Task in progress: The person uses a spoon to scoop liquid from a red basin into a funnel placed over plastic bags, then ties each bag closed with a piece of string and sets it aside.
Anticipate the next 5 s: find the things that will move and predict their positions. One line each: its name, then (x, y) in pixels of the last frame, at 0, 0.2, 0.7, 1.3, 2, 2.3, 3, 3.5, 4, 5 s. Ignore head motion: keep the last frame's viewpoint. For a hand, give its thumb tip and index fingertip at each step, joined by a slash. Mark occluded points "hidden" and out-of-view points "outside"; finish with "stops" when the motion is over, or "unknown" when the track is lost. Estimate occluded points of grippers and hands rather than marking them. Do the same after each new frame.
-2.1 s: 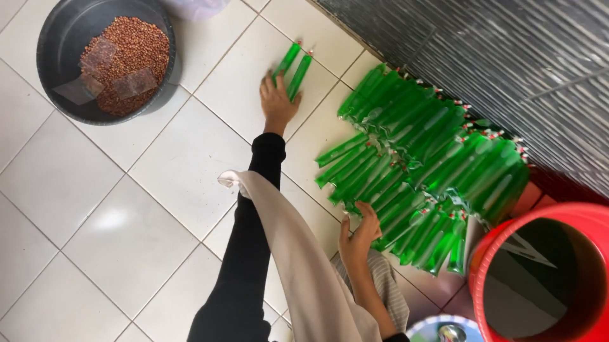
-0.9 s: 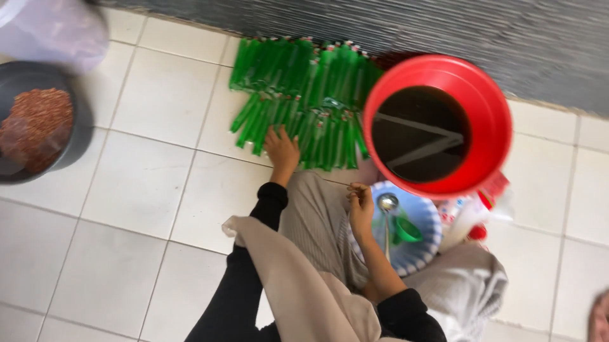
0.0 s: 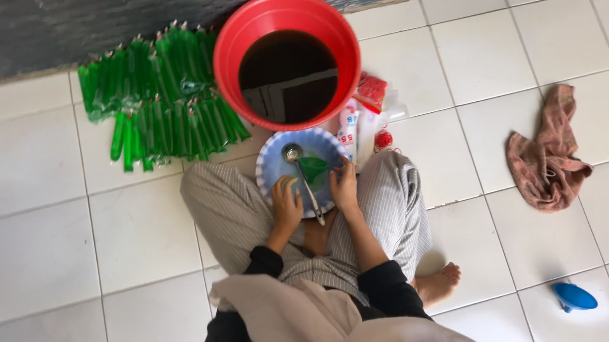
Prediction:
green funnel: (313, 169) (313, 169) (313, 169) (313, 169) (316, 160) (322, 150) (294, 161) (270, 152) (279, 145) (277, 146)
metal ladle spoon: (303, 177) (303, 177) (303, 177) (303, 177) (303, 177) (303, 177) (303, 177) (313, 168) (327, 90) (309, 103)
narrow clear plastic bag: hidden (398, 116) (403, 117) (295, 193) (285, 182) (290, 178) (289, 186) hidden hidden hidden
left hand: (296, 192)/(296, 179) (292, 191)/(294, 180) (298, 181)/(301, 170) (281, 159)/(289, 156) (293, 182)/(283, 176) (297, 178)/(289, 172) (298, 174)/(268, 152) (282, 168)/(260, 149) (282, 160)/(274, 143) (280, 160)/(271, 142)
right hand: (334, 172)/(342, 156) (374, 138)/(379, 131) (394, 108)/(396, 110) (306, 188)/(305, 185) (320, 172)/(324, 166) (329, 171)/(333, 171) (304, 181)/(305, 180) (323, 182)/(327, 181) (348, 110)/(354, 107) (335, 109)/(329, 108)

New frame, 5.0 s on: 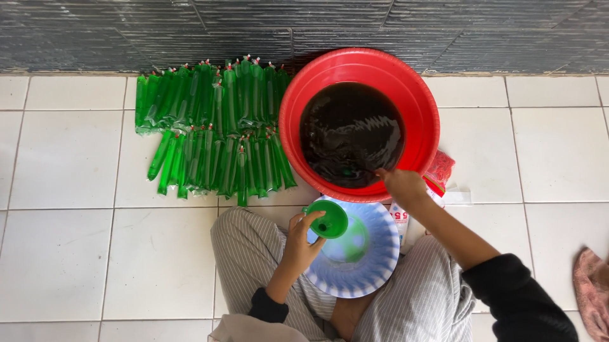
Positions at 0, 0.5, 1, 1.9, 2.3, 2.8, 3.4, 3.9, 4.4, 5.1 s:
metal ladle spoon: (366, 170) (385, 114) (338, 141) (334, 104) (370, 166) (362, 95) (377, 158) (365, 108) (358, 174) (396, 120)
right hand: (395, 185)/(386, 181) (404, 126)/(401, 133) (352, 161)/(341, 153) (354, 124)/(352, 122) (401, 181)/(392, 177) (382, 113)/(380, 115) (416, 175)/(409, 172) (386, 123)/(390, 133) (376, 179)/(375, 177) (432, 126)/(430, 126)

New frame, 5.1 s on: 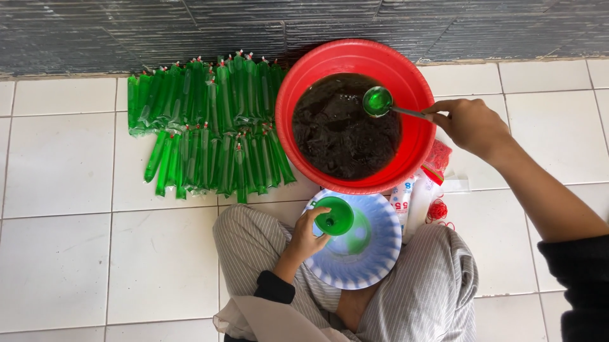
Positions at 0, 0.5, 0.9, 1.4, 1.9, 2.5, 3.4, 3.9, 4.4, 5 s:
metal ladle spoon: (396, 108) (403, 82) (372, 89) (325, 106) (386, 123) (322, 141) (403, 135) (361, 88) (343, 146) (371, 146)
right hand: (429, 114)/(428, 114) (435, 102)/(439, 99) (416, 128)/(405, 102) (357, 112)/(338, 103) (408, 129)/(409, 127) (340, 150)/(341, 156) (427, 129)/(428, 133) (384, 91)/(383, 88) (364, 145)/(358, 145) (405, 154)/(401, 150)

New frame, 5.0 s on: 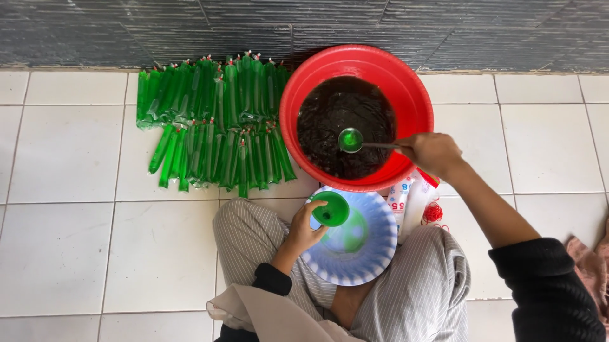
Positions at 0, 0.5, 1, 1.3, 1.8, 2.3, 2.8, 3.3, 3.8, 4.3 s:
green funnel: (329, 208) (328, 209) (327, 207) (329, 204) (331, 202) (332, 205) (328, 207) (345, 196) (368, 191) (368, 199)
metal ladle spoon: (369, 144) (396, 100) (375, 94) (341, 103) (389, 122) (359, 160) (351, 138) (394, 153) (399, 188) (396, 202)
narrow clear plastic bag: hidden hidden hidden hidden hidden hidden hidden (340, 222) (360, 219) (358, 239)
left hand: (328, 220)/(325, 203) (327, 220)/(324, 203) (326, 219)/(323, 202) (328, 215)/(324, 192) (329, 214)/(327, 189) (329, 218)/(325, 189) (326, 222)/(320, 189) (344, 210)/(331, 173) (366, 202)/(355, 158) (370, 214)/(361, 164)
right hand: (401, 152)/(397, 149) (424, 120)/(425, 114) (418, 121)/(400, 101) (370, 122)/(358, 108) (412, 138)/(409, 129) (371, 172)/(370, 171) (376, 146)/(376, 143) (428, 162)/(426, 156) (443, 202)/(437, 193) (445, 236)/(440, 224)

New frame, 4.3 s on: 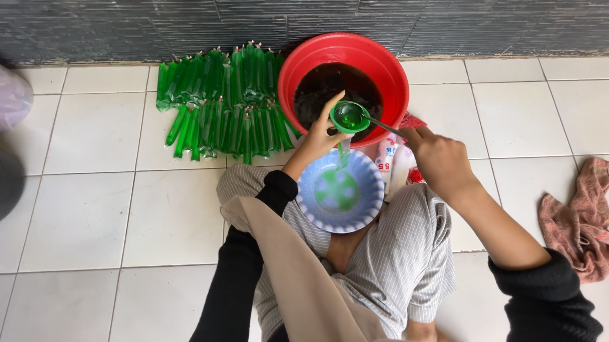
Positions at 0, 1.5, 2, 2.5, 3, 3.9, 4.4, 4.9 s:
green funnel: (349, 118) (324, 129) (319, 128) (312, 133) (336, 131) (344, 117) (340, 113) (329, 107)
metal ladle spoon: (372, 121) (390, 106) (363, 108) (354, 112) (367, 122) (373, 110) (367, 118) (364, 85)
narrow clear plastic bag: (344, 154) (320, 153) (321, 146) (318, 150) (326, 156) (334, 156) (330, 146) (322, 133)
left hand: (353, 134)/(342, 87) (328, 139)/(321, 108) (322, 137)/(316, 107) (318, 140)/(306, 112) (341, 140)/(331, 104) (349, 139)/(347, 89) (343, 134)/(342, 88) (336, 120)/(329, 83)
right hand: (413, 144)/(407, 135) (419, 127)/(413, 121) (384, 120)/(385, 119) (380, 114)/(379, 115) (409, 122)/(408, 124) (465, 143)/(421, 128) (438, 141)/(403, 130) (409, 110)/(408, 108)

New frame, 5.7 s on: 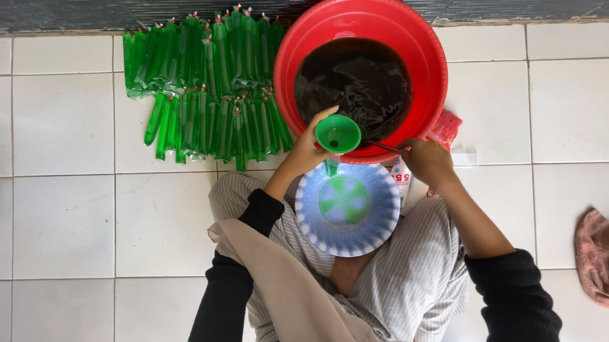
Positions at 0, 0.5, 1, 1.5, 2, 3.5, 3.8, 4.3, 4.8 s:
green funnel: (338, 134) (334, 152) (355, 167) (359, 175) (360, 179) (350, 221) (384, 210) (353, 215) (357, 248)
metal ladle spoon: (378, 144) (405, 143) (388, 179) (403, 196) (417, 186) (352, 272) stops
narrow clear plastic bag: (331, 166) (329, 181) (339, 195) (343, 202) (345, 207) (332, 244) (334, 235) (338, 236) (349, 233)
left hand: (344, 155)/(336, 107) (341, 168)/(333, 123) (356, 178)/(358, 130) (364, 187)/(360, 129) (365, 191)/(362, 133) (352, 231)/(341, 189) (348, 229)/(340, 194) (352, 223)/(361, 210) (370, 225)/(377, 196)
right hand: (403, 151)/(401, 150) (453, 154)/(447, 153) (441, 207)/(449, 195) (478, 245)/(467, 234) (470, 234)/(471, 227) (356, 235)/(375, 232) (382, 227)/(391, 231) (365, 222)/(371, 212) (365, 215)/(370, 214)

